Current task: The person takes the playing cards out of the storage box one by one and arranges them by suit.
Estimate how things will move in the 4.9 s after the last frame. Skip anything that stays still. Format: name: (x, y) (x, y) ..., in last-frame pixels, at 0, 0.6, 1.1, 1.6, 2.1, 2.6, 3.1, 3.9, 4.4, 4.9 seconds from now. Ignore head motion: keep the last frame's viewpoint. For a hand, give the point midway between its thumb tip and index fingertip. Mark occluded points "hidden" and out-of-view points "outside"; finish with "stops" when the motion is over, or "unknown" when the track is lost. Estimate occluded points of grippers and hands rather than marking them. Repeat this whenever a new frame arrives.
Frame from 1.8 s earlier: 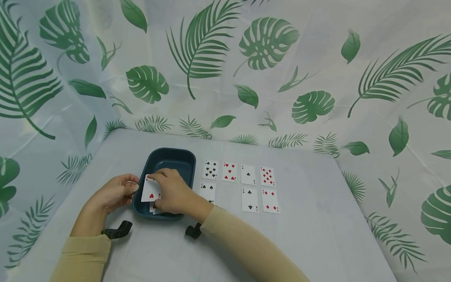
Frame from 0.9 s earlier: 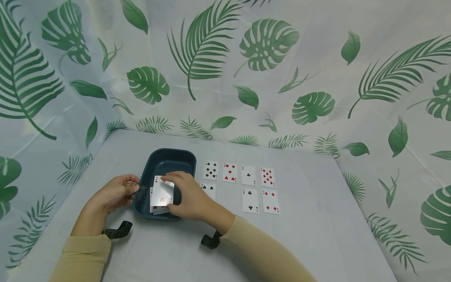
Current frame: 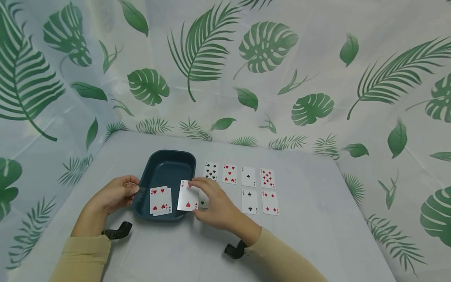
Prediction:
two of hearts playing card: (189, 196) (207, 197) (219, 198) (226, 198) stops
right hand: (198, 197) (217, 198) (229, 198) (236, 199) (238, 198) (237, 198) (235, 197) (215, 192) (197, 194) (182, 194)

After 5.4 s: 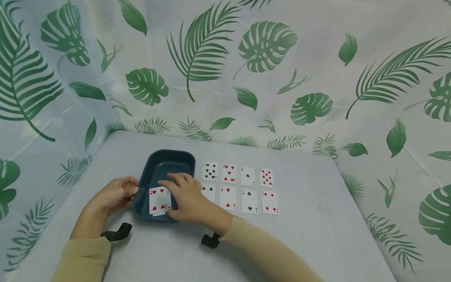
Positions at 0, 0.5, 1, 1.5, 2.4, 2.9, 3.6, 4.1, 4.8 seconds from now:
four of hearts playing card: (159, 200) (159, 200) (159, 200) (154, 202) (154, 202) (153, 201) (154, 196) (154, 193) (156, 189)
right hand: (170, 196) (163, 197) (158, 198) (159, 199) (162, 199) (161, 199) (160, 194) (159, 191) (161, 187)

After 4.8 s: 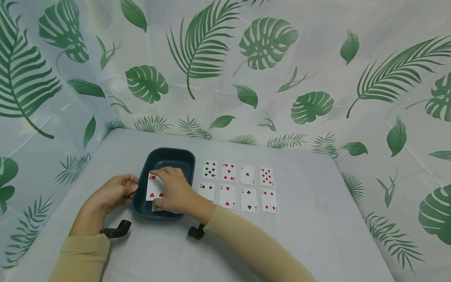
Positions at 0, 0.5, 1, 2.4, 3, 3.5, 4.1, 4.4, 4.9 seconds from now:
four of hearts playing card: (155, 187) (163, 188) (173, 192) (221, 204) (226, 215) (225, 222) (227, 226) (229, 216) (229, 216)
right hand: (160, 185) (168, 185) (176, 191) (224, 203) (230, 213) (230, 219) (231, 222) (230, 219) (225, 212)

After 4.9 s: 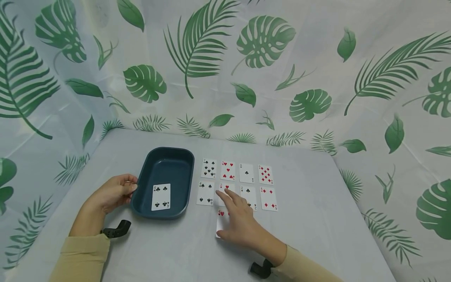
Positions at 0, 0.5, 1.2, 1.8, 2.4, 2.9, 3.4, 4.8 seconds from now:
right hand: (225, 211) (208, 205) (174, 192) (157, 193) (161, 197) (164, 196) (162, 197) (164, 189)

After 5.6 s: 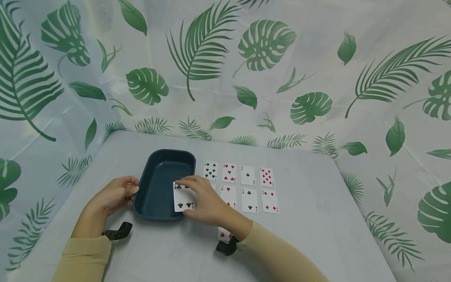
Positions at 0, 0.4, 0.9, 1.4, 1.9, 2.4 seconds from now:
four of clubs playing card: (184, 197) (201, 202) (225, 211) (243, 219) (250, 225) hidden
right hand: (188, 196) (205, 201) (229, 210) (246, 217) (253, 225) unknown

